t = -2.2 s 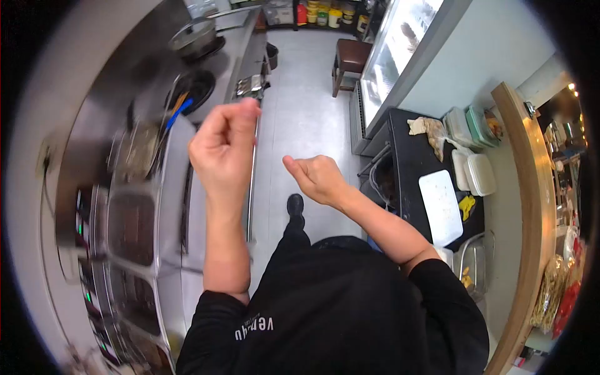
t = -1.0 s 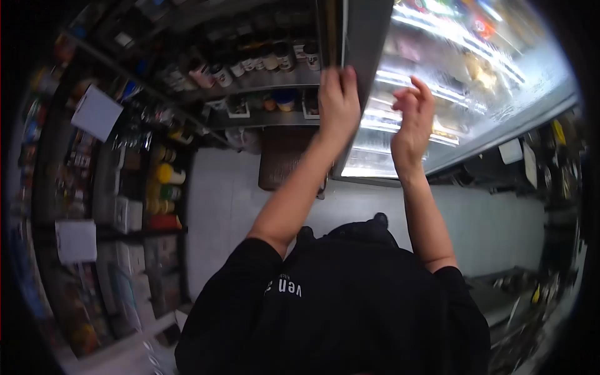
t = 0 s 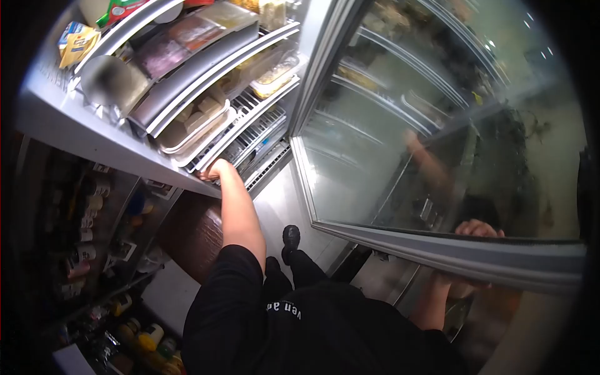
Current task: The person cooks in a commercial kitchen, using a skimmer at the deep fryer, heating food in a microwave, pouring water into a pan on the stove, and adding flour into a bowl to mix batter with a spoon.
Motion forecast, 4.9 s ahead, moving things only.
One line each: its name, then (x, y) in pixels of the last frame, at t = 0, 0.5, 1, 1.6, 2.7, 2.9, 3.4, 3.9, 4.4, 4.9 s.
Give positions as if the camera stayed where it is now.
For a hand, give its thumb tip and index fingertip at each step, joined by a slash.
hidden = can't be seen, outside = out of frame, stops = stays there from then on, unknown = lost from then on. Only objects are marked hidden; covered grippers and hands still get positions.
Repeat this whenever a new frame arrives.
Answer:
glass refrigerator door: (441, 136) (515, 191) (499, 43) stops
zip bag of green leaves: hidden (235, 214) (327, 237) (433, 93) (458, 42) (464, 47) (473, 65) stops
metal mixing spoon: hidden hidden hidden hidden (484, 69) (482, 70) (489, 83) (489, 77) (485, 79) (490, 79)
left hand: (200, 165)/(200, 169) (213, 229)/(211, 219) (302, 244)/(308, 236) (428, 71)/(423, 61) (466, 39)/(459, 40) (472, 54)/(472, 55) (480, 70)/(478, 72) stops
right hand: (486, 294)/(501, 227) (381, 303)/(431, 254) (336, 235)/(324, 200) (439, 85)/(438, 87) (485, 73)/(485, 76) (483, 72)/(483, 78) (487, 85)/(487, 86) (488, 79)/(487, 80) (483, 80)/(482, 82) (489, 80)/(488, 82)

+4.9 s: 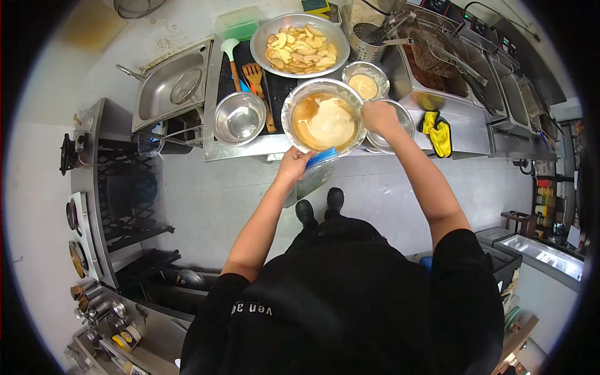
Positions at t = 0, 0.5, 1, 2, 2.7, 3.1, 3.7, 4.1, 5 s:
zip bag of green leaves: (312, 176) (310, 174) (316, 173) (319, 212) (456, 233) (507, 231) (539, 218) (552, 213) (563, 187)
large steel bowl of batter: (324, 119) (323, 118) (325, 118) (349, 162) (478, 219) (520, 220) (545, 218) (556, 211) (565, 181)
metal mixing spoon: (357, 113) (340, 123) (348, 110) (375, 162) (509, 215) (534, 242) (548, 230) (560, 218) (569, 185)
left hand: (314, 153)/(309, 150) (314, 150)/(311, 147) (315, 148)/(321, 153) (318, 189)/(322, 198) (463, 216)/(462, 223) (512, 219)/(511, 224) (542, 213)/(542, 217) (554, 208)/(554, 211) (564, 181)/(563, 183)
right hand: (368, 117)/(368, 116) (350, 120)/(352, 119) (358, 111)/(360, 110) (386, 167)/(391, 166) (511, 221)/(508, 217) (533, 251)/(533, 249) (548, 236)/(547, 236) (559, 222)/(558, 222) (569, 187)/(568, 188)

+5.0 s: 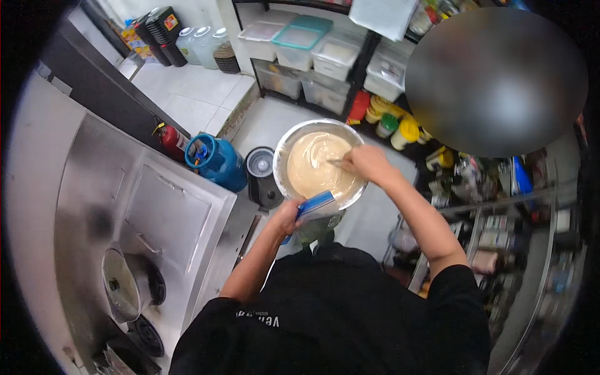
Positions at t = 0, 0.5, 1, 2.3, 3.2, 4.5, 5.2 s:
zip bag of green leaves: (317, 217) (301, 113) (279, 75) (266, 63) (264, 60) (267, 61) (284, 110)
large steel bowl of batter: (321, 166) (295, 82) (267, 63) (253, 55) (251, 50) (246, 56) (247, 107)
metal mixing spoon: (336, 162) (314, 93) (285, 63) (269, 53) (268, 48) (257, 42) (244, 96)
pink and white flour scoop: hidden hidden hidden (260, 40) (251, 27) hidden hidden
left hand: (304, 199)/(308, 206) (290, 106)/(294, 109) (271, 73)/(276, 75) (258, 63)/(262, 65) (255, 60)/(260, 60) (258, 64)/(263, 64) (269, 116)/(275, 113)
right hand: (347, 166)/(352, 163) (306, 39)/(308, 40) (261, 37)/(262, 32) (263, 39)/(260, 39) (272, 25)/(260, 23) (256, 37)/(253, 38) (246, 86)/(246, 88)

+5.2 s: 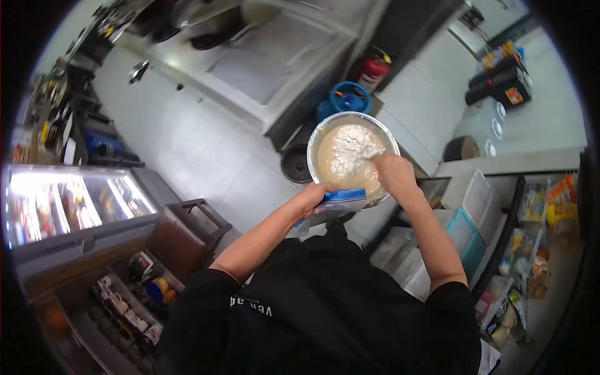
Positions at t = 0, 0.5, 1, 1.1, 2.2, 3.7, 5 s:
zip bag of green leaves: (337, 205) (208, 210) (136, 170) (130, 165) (81, 122) (73, 75) (73, 58)
large steel bowl of batter: (352, 159) (208, 162) (137, 135) (130, 133) (85, 106) (78, 67) (74, 56)
metal mixing spoon: (370, 158) (207, 157) (125, 128) (120, 130) (81, 99) (76, 62) (74, 49)
left hand: (333, 185)/(336, 194) (199, 196)/(203, 205) (129, 164)/(134, 165) (124, 162)/(127, 163) (79, 121)/(80, 121) (72, 75)/(73, 75) (71, 59)/(72, 58)
right hand: (383, 163)/(382, 162) (215, 156)/(217, 152) (129, 120)/(131, 119) (121, 116)/(123, 116) (81, 91)/(83, 91) (78, 58)/(78, 58) (74, 47)/(75, 46)

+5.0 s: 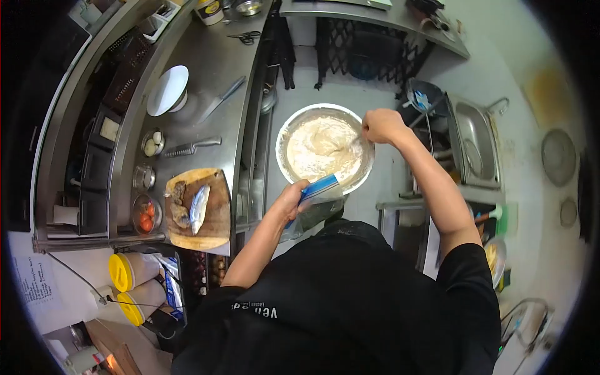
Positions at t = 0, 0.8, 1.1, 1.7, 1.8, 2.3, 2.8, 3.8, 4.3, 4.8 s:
zip bag of green leaves: (319, 200) (282, 73) (272, 66) (262, 60) (260, 58) (253, 93) (270, 53) (270, 58) (264, 57) (271, 59)
large steel bowl of batter: (325, 150) (272, 58) (253, 60) (235, 61) stops
metal mixing spoon: (357, 137) (277, 40) (248, 44) (233, 48) (238, 42) (231, 55) (230, 45) (238, 43) (240, 45) (234, 50)
black-handled kitchen knife: (222, 98) (222, 98) (222, 98) (222, 98) (222, 98) (206, 110) (202, 121) stops
left hand: (307, 183)/(313, 190) (272, 72)/(280, 74) (260, 68)/(266, 66) (252, 54)/(252, 64) (249, 49)/(247, 62) (240, 88)/(226, 95) (249, 58)/(253, 61) stops
right hand: (369, 132)/(368, 131) (284, 36)/(285, 36) (255, 38)/(253, 39) (234, 44)/(232, 45) (235, 37)/(234, 40) (233, 50)/(231, 50) (228, 40)/(228, 41) (237, 41)/(237, 43) stops

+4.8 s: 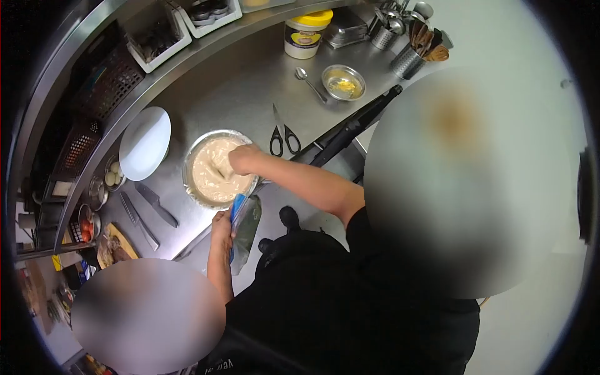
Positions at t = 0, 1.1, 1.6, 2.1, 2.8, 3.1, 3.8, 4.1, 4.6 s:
large steel bowl of batter: (221, 169) (222, 167) (216, 183) (221, 170) stops
metal mixing spoon: (225, 169) (230, 175) hidden hidden (247, 163) (228, 178) (237, 154) (235, 155) (242, 155)
left hand: (230, 206)/(234, 212) (238, 219)/(236, 214) (231, 204)/(235, 213) (232, 206)/(235, 212) (233, 199)/(239, 205) stops
right hand: (237, 163)/(238, 159) (248, 169)/(250, 163) (235, 159)/(240, 156) (193, 155)/(190, 157) (262, 157)/(264, 155) (238, 182)/(238, 177) (240, 157)/(242, 154) (242, 155)/(243, 151) (243, 156)/(247, 152)

